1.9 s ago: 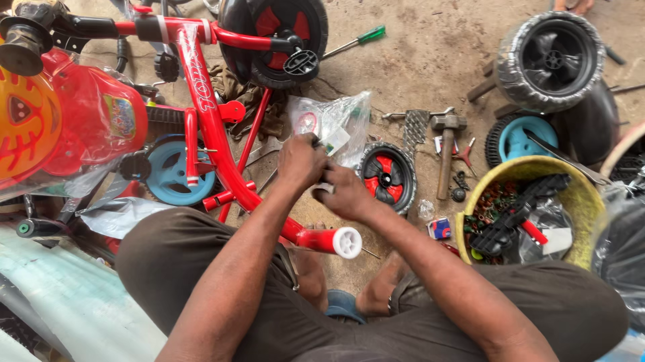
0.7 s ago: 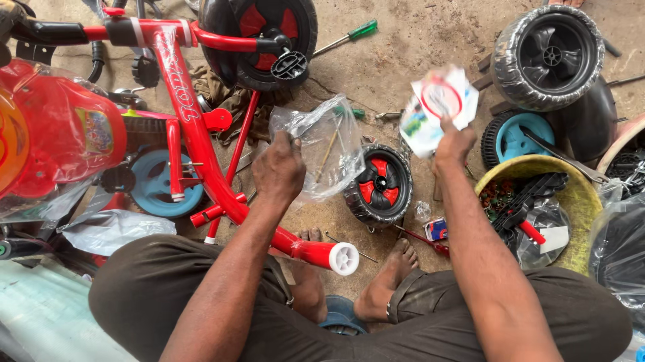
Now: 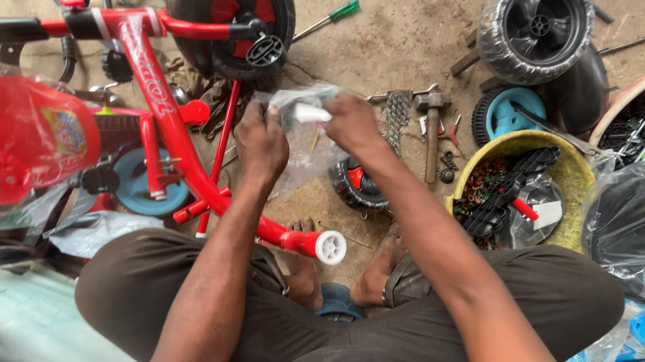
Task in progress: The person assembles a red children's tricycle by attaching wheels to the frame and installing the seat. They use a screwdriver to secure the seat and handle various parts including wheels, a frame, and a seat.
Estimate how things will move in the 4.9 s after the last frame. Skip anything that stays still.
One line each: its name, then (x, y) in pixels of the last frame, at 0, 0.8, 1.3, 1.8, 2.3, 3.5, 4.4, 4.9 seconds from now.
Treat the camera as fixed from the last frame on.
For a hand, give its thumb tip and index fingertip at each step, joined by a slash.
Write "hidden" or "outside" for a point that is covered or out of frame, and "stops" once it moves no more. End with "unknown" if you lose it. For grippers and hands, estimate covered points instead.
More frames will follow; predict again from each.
red tricycle frame: (173, 131) (173, 131) (173, 131) (173, 131) (173, 131) (173, 131) (196, 146) (194, 144)
black wheel with red hub: (363, 181) (378, 179) (405, 149) (387, 174) (415, 203) (430, 203) (374, 257) (369, 247)
clear plastic parts bag: (300, 136) (322, 125) (293, 125) stops
white printed sticker packet: (310, 111) (312, 145) (277, 134) stops
steel axle bolt: hidden hidden hidden (344, 142) (380, 163) (385, 166) (350, 242) (344, 239)
left hand: (273, 104)/(271, 109) (309, 109)/(289, 85) (347, 144)/(341, 120) (357, 151)/(357, 137) (380, 172)/(388, 158) (367, 175)/(371, 157) (339, 269)/(350, 231) (341, 266)/(353, 221)
right hand: (324, 124)/(328, 120) (349, 214)/(370, 169) (433, 166)/(419, 140) (386, 204)/(386, 162) (421, 234)/(419, 178) (471, 214)/(437, 178) (400, 275)/(396, 231) (384, 295)/(391, 236)

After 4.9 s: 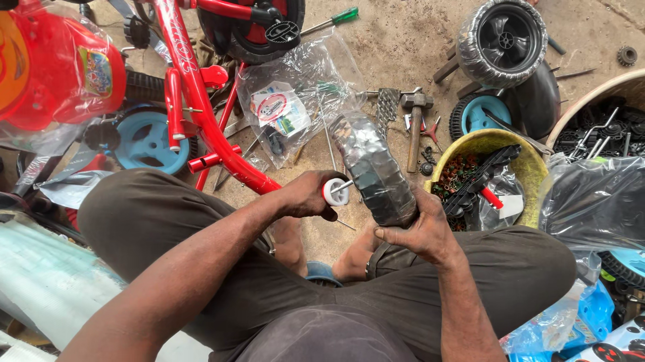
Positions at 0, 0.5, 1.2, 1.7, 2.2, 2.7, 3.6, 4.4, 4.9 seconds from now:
red tricycle frame: (200, 106) (209, 102) (208, 96) (218, 98) (212, 93) (220, 92) (217, 91) stops
black wheel with red hub: (373, 169) (396, 173) (376, 186) (375, 193) (373, 188) (376, 194) (373, 190) (367, 194) (367, 194)
steel axle bolt: (342, 186) (361, 183) (393, 183) (398, 188) (391, 186) (394, 191) (388, 188) hidden hidden
left hand: (333, 221)/(345, 186) (347, 218)/(356, 187) (365, 215)/(369, 191) (369, 207)/(377, 192) (368, 199)/(374, 189) (365, 208)/(370, 189) (358, 216)/(366, 193) (352, 208)/(353, 196) (346, 209)/(349, 196)
right hand: (375, 233)/(382, 187) (385, 234)/(407, 188) (362, 247)/(381, 198) (408, 193)/(412, 185) (403, 187)/(404, 183) (405, 193)/(402, 186) (410, 213)/(394, 190) (343, 241)/(376, 211) (379, 216)/(372, 171)

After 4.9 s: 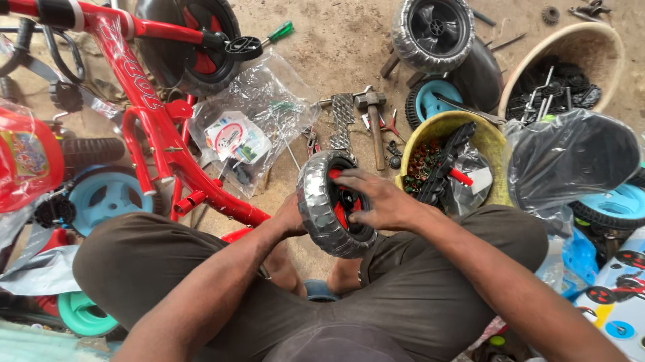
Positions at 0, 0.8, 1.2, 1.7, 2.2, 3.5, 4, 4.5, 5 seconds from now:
red tricycle frame: (163, 136) (166, 129) (162, 129) (166, 133) (162, 136) (246, 127) (249, 137) (247, 126) (228, 101)
black wheel with red hub: (338, 203) (334, 203) (338, 202) (336, 203) (336, 206) (366, 177) (362, 181) (357, 145) (342, 81)
left hand: (326, 219)/(326, 205) (328, 224)/(329, 197) (329, 221)/(327, 201) (328, 217)/(327, 196) (329, 221)/(325, 203) (227, 157)/(223, 158) (232, 115)/(236, 115) (228, 107)/(226, 102) (223, 98)/(207, 86)
right hand: (355, 220)/(336, 179) (339, 173)/(318, 153) (328, 173)/(306, 156) (322, 193)/(307, 162) (366, 151)/(372, 140) (354, 180)/(370, 139) (352, 195)/(378, 154) (353, 155)/(368, 126) (371, 91)/(382, 61)

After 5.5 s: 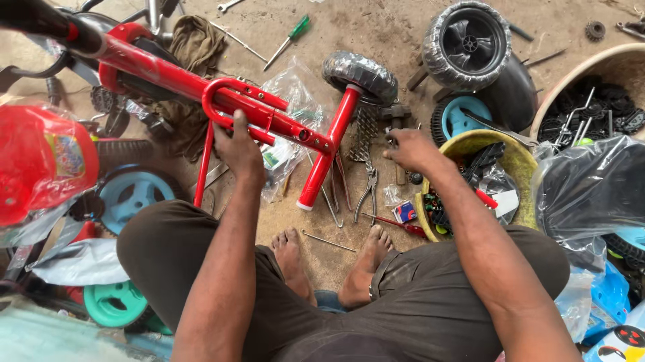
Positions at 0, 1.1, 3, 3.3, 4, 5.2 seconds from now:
red tricycle frame: (247, 109) (282, 60) hidden (311, 97) (310, 14) (300, 1)
black wheel with red hub: (360, 78) (351, 82) (322, 134) stops
clear plastic parts bag: (287, 121) (287, 121) hidden (237, 133) (230, 136) (220, 132)
white printed sticker packet: (277, 159) (277, 159) hidden (220, 150) (217, 147) (214, 147)
left hand: (238, 111)/(219, 110) (278, 178)/(276, 171) unknown
right hand: (386, 153)/(391, 136) (303, 138)/(298, 143) unknown

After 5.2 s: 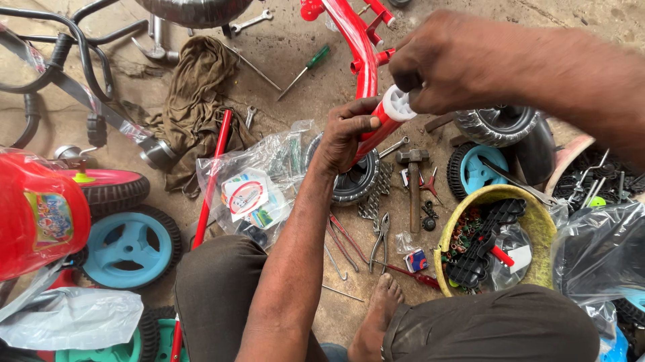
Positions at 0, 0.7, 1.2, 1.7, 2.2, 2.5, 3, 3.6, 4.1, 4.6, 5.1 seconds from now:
red tricycle frame: (361, 45) (370, 36) (370, 36) (370, 36) (370, 36) (370, 36) (370, 36) (370, 36) (370, 36) (339, 25) (331, 21)
black wheel with red hub: (499, 119) (499, 119) (499, 119) (515, 114) (495, 114) (498, 110) (516, 130) (537, 143) (510, 117) (442, 57) (420, 44)
clear plastic parts bag: (260, 181) (257, 197) (270, 183) stops
steel axle bolt: hidden (612, 71) outside outside (562, 175) (562, 177) (566, 184) (471, 124) (440, 117) hidden hidden
left hand: (374, 124)/(387, 103) (312, 110)/(318, 108) (461, 146)/(442, 151) (472, 120)/(471, 119) (477, 158)/(493, 156) (447, 153)/(495, 152) (456, 144)/(468, 142) (456, 155)/(480, 158) (457, 168)/(468, 146) (450, 90)/(484, 78) (443, 75)/(473, 69)
right hand: (412, 98)/(419, 85) outside outside outside (579, 210)/(568, 197) (583, 208)/(568, 193) (577, 199)/(567, 189) (557, 184)/(536, 171) (455, 221)/(497, 170) (433, 159)/(461, 50) (418, 139)/(427, 40)

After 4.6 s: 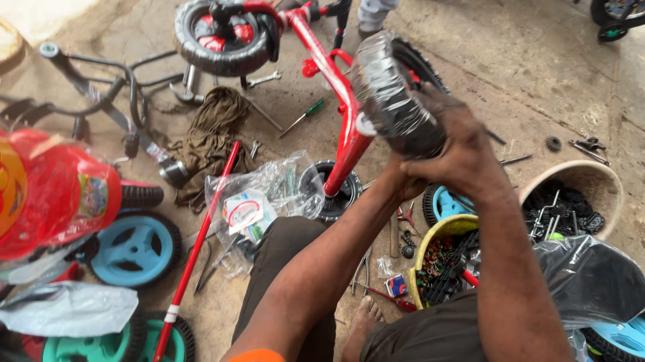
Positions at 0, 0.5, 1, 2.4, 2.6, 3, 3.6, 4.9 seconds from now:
red tricycle frame: (335, 78) (329, 76) (323, 63) (337, 32) (336, 40) (347, 58) (338, 52) (347, 47)
black wheel with red hub: (401, 96) (388, 87) (388, 104) (386, 106) (387, 108) (385, 130) (379, 113) (372, 120)
clear plastic parts bag: (262, 201) (262, 201) (262, 201) (262, 201) (262, 201) (298, 211) (281, 166) (281, 166)
white printed sticker packet: (249, 215) (249, 215) (249, 215) (249, 215) (249, 215) (277, 232) (274, 187) hidden
steel axle bolt: hidden hidden hidden hidden (398, 101) hidden hidden (375, 114)
left hand: (417, 127)/(442, 120) (413, 118)/(435, 115) (350, 158)/(340, 153) (352, 137)/(359, 130) (328, 118)/(336, 115) (323, 98)/(329, 99) (349, 143)/(356, 150) (345, 87)/(360, 99)
right hand: (400, 169)/(413, 91) (389, 155)/(391, 84) (389, 175)/(374, 123) (409, 127)/(389, 97) (419, 110)/(415, 84) (399, 124)/(392, 118) (389, 108)/(391, 103) (418, 121)/(415, 105)

